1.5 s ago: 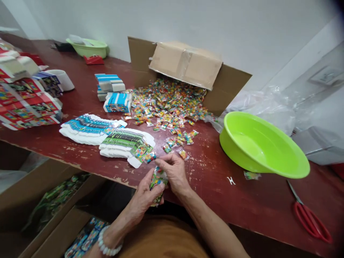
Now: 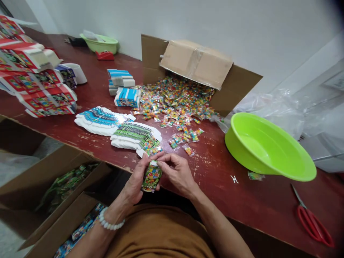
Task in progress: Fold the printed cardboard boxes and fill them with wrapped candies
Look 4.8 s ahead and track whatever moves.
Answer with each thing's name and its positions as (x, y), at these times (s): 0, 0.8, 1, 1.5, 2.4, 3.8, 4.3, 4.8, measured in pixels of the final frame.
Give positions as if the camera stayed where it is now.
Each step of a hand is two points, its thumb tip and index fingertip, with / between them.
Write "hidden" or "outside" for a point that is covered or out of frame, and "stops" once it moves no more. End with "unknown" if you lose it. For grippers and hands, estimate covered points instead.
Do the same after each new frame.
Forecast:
green printed cardboard box: (149, 145) (149, 145) (149, 145) (146, 146) (156, 176) (145, 181) (148, 174) (149, 173)
colorful wrapped candy: hidden (160, 150) (168, 148) hidden hidden (173, 152) stops
left hand: (150, 153)/(164, 154) (114, 155)/(107, 145) (142, 155)/(137, 146) (138, 152)/(135, 145) (157, 194)/(171, 181) (161, 196)/(164, 179) (163, 176)/(159, 176) (154, 171)/(148, 157)
right hand: (159, 163)/(158, 166) (153, 153)/(162, 146) (164, 151)/(170, 146) (157, 144)/(160, 136) (158, 149)/(153, 147) (160, 197)/(141, 159) (153, 166)/(153, 169) (156, 162)/(157, 158)

